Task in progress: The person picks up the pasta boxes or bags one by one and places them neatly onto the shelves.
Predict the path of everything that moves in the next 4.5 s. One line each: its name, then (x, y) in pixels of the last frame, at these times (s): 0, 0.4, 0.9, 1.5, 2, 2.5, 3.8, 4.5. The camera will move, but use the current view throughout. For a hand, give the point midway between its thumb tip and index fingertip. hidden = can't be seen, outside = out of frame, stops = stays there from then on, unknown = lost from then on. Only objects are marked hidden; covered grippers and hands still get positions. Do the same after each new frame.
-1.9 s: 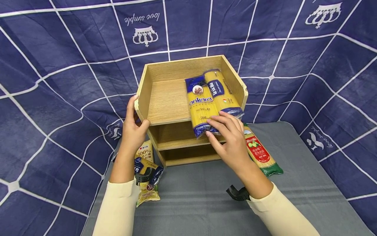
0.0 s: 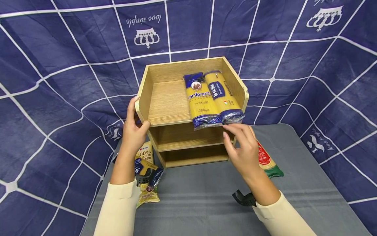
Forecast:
green and red Olivoila spaghetti bag: (262, 153) (262, 153) (262, 153) (262, 153) (256, 151) (256, 151) (254, 152) (253, 155)
right hand: (224, 130) (233, 139) (244, 148) (253, 156) (261, 157) (264, 161) (261, 166) (259, 168)

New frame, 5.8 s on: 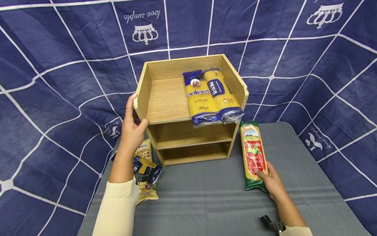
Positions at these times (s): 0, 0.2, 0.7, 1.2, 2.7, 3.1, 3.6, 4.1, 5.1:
green and red Olivoila spaghetti bag: (254, 155) (253, 155) (255, 156) (254, 158) (239, 164) (235, 165) (232, 165) (229, 162) (226, 153)
right hand: (257, 166) (257, 168) (258, 172) (257, 175) (247, 182) (243, 182) (238, 178) (236, 175) (232, 166)

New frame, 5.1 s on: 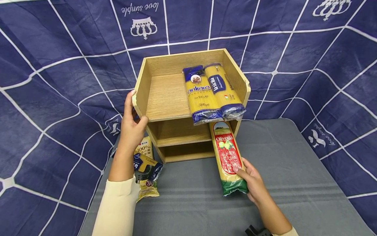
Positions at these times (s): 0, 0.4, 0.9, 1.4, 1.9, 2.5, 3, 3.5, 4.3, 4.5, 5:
green and red Olivoila spaghetti bag: (227, 151) (225, 145) (224, 139) (223, 135) (223, 135) (223, 134) (222, 130) (221, 127) stops
right hand: (233, 164) (231, 158) (230, 151) (230, 146) (232, 148) (232, 157) (230, 150) (228, 142) (227, 136) (227, 136) (232, 144)

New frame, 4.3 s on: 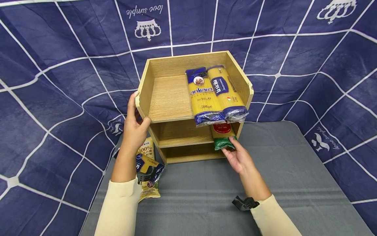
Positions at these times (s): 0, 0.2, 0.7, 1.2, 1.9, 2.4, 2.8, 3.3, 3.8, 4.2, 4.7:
left hand: (139, 104) (139, 104) (138, 105) (138, 120) (137, 140) (135, 152) (133, 162) (130, 169) (133, 170) (136, 170) (139, 175)
right hand: (229, 138) (229, 138) (234, 146) (245, 136) (251, 116) (253, 100) (252, 84) (246, 81) stops

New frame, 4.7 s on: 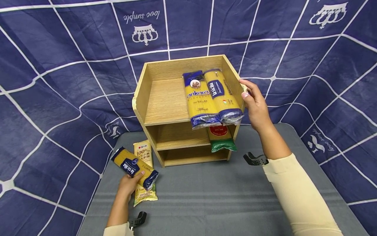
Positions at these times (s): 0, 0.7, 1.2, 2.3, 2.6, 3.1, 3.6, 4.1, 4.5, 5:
navy and yellow La Sicilia spaghetti bag: (134, 168) (129, 175) (131, 176) (130, 167) (128, 164) (126, 157) (122, 152) (118, 149) (117, 148) (126, 147)
left hand: (137, 177) (125, 181) (127, 182) (127, 175) (127, 172) (125, 167) (123, 165) (120, 164) (120, 163) (126, 164)

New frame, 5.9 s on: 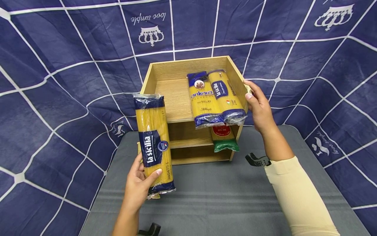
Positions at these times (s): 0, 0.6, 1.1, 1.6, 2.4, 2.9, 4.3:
navy and yellow La Sicilia spaghetti bag: (154, 144) (166, 145) (171, 140) (175, 136) (178, 126) (180, 122) (181, 116)
left hand: (151, 162) (161, 160) (165, 154) (169, 148) (169, 134) (172, 129) (171, 133)

